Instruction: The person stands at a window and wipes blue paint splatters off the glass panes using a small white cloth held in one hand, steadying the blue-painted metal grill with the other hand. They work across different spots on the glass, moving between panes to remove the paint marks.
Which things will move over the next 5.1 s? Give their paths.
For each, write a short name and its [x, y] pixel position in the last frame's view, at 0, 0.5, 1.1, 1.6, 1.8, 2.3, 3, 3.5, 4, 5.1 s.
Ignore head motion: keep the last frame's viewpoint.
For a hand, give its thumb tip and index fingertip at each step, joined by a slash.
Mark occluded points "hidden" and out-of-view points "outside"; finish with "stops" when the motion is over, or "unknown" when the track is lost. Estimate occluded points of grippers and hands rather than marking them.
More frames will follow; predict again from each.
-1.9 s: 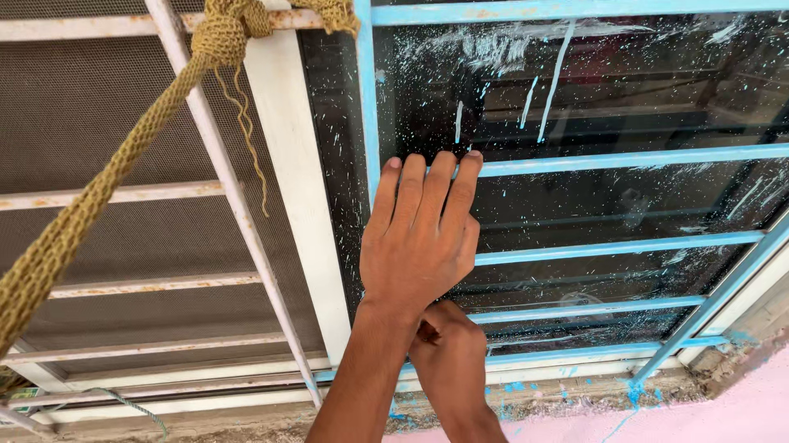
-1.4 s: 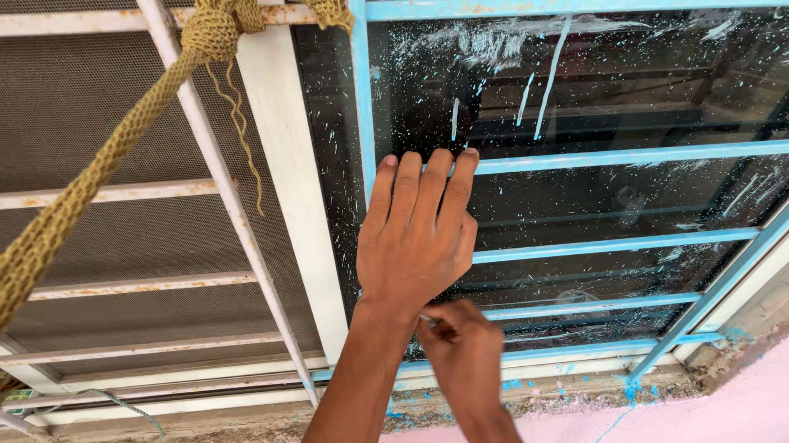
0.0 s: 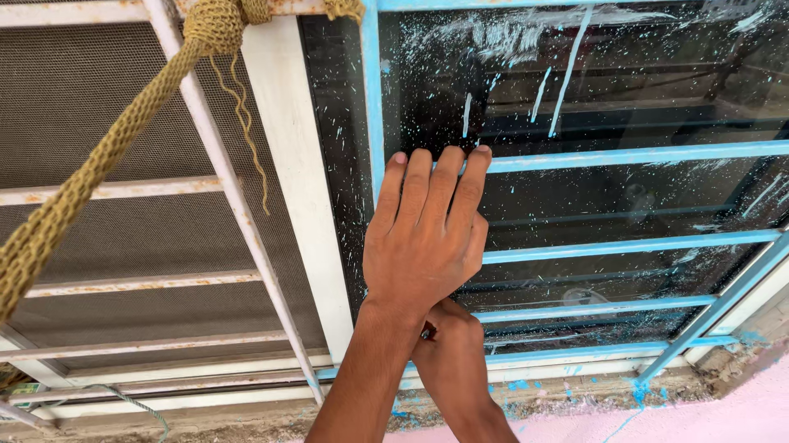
right hand: [406, 332]/[411, 316] [409, 325]/[415, 313] [410, 332]/[416, 315] [409, 331]/[413, 311] [443, 323]/[442, 307] [423, 331]/[424, 317] [443, 320]/[445, 302] [436, 321]/[440, 305] [426, 320]/[430, 308] [438, 319]/[436, 305]

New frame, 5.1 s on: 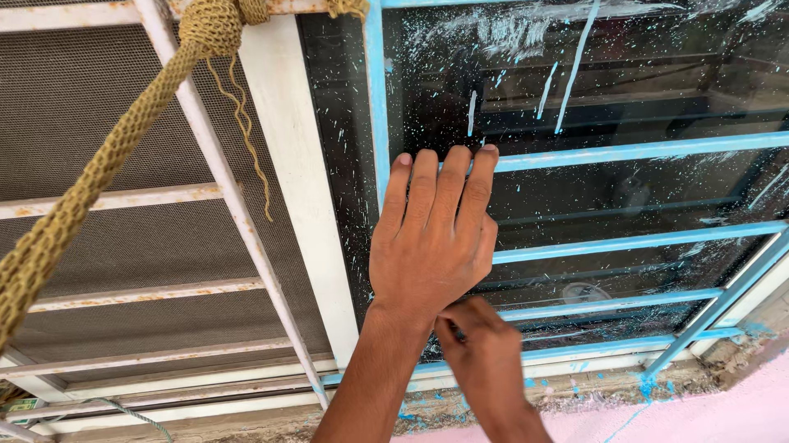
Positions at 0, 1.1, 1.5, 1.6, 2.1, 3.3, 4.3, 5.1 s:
small white cloth: hidden [490, 309] [448, 311] [456, 307] [446, 314] [456, 315] [458, 327] [437, 348]
right hand: [443, 320]/[441, 306] [496, 315]/[498, 300] [450, 321]/[451, 301] [464, 319]/[464, 299] [448, 321]/[451, 303] [466, 328]/[465, 311] [469, 334]/[464, 324] [445, 351]/[445, 337]

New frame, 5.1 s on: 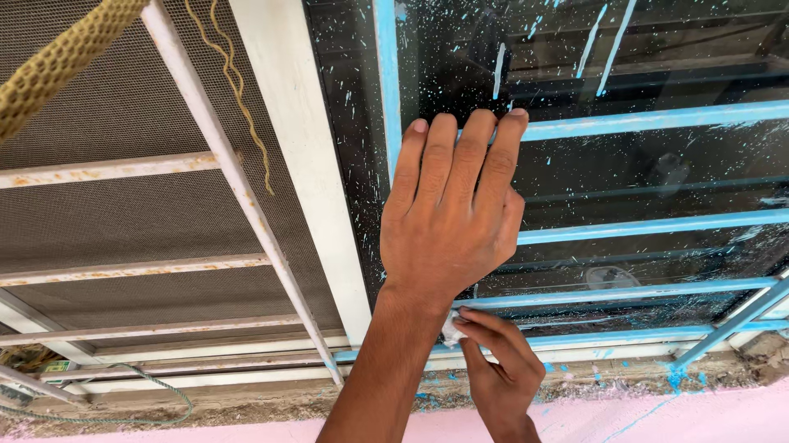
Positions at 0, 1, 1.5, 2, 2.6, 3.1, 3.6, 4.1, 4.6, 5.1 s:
small white cloth: [452, 329] [485, 316] [467, 318] [461, 315] [487, 310] [510, 315] [522, 314] [482, 317] [474, 318] [512, 313]
left hand: [492, 172]/[509, 110] [497, 175]/[510, 110] [496, 171]/[508, 112] [495, 174]/[503, 113] [499, 177]/[504, 115] [507, 186]/[503, 115] [503, 187]/[503, 114] [501, 187]/[501, 115] [505, 194]/[500, 119] [508, 195]/[502, 119]
right hand: [461, 332]/[461, 319] [492, 328]/[495, 312] [484, 326]/[485, 310] [482, 325]/[481, 310] [501, 323]/[499, 305] [523, 325]/[520, 309] [535, 320]/[530, 307] [502, 326]/[497, 312] [496, 326]/[490, 313] [522, 323]/[519, 310]

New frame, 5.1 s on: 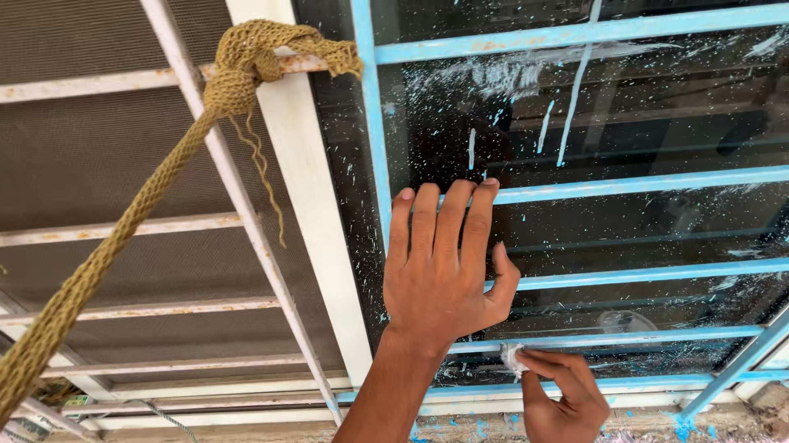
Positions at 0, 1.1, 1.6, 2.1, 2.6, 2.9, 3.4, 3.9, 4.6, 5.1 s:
small white cloth: [513, 358] [514, 360] [486, 363] [511, 360] [530, 357] [501, 356] [521, 359] [528, 359] [533, 359] [512, 359]
right hand: [523, 368]/[519, 355] [524, 368]/[521, 357] [506, 372]/[499, 360] [526, 370]/[520, 356] [543, 372]/[541, 353] [518, 371]/[513, 352] [532, 367]/[528, 354] [540, 368]/[536, 354] [546, 367]/[540, 353] [527, 369]/[522, 356]

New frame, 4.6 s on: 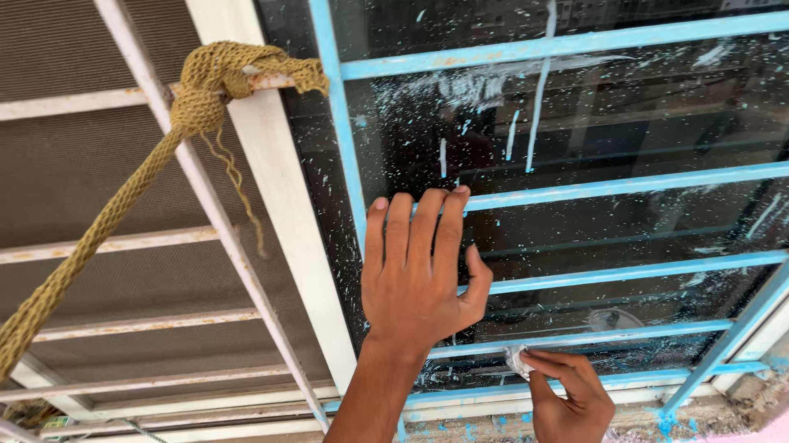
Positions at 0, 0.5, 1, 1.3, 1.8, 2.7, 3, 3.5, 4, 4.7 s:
small white cloth: [518, 361] [497, 361] [461, 359] [508, 358] [494, 362] [503, 357] [468, 365] [473, 366] [519, 364] [500, 363]
right hand: [530, 368]/[524, 354] [512, 370]/[506, 358] [483, 374]/[476, 353] [522, 369]/[515, 351] [509, 370]/[504, 354] [512, 369]/[507, 353] [488, 373]/[481, 357] [494, 374]/[487, 359] [532, 377]/[526, 358] [513, 373]/[506, 357]

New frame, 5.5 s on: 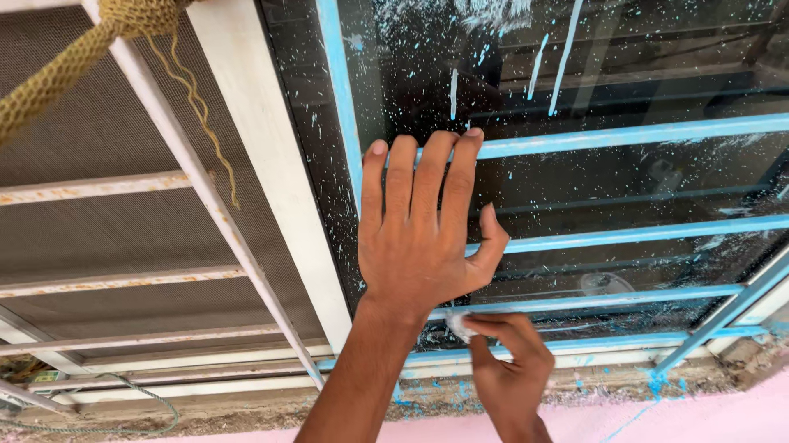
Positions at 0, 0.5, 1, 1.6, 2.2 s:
small white cloth: [460, 325] [503, 323] [518, 318] [497, 321] [517, 321]
right hand: [481, 334]/[475, 320] [507, 330]/[507, 316] [522, 327]/[526, 314] [504, 330]/[502, 315] [524, 332]/[525, 318]

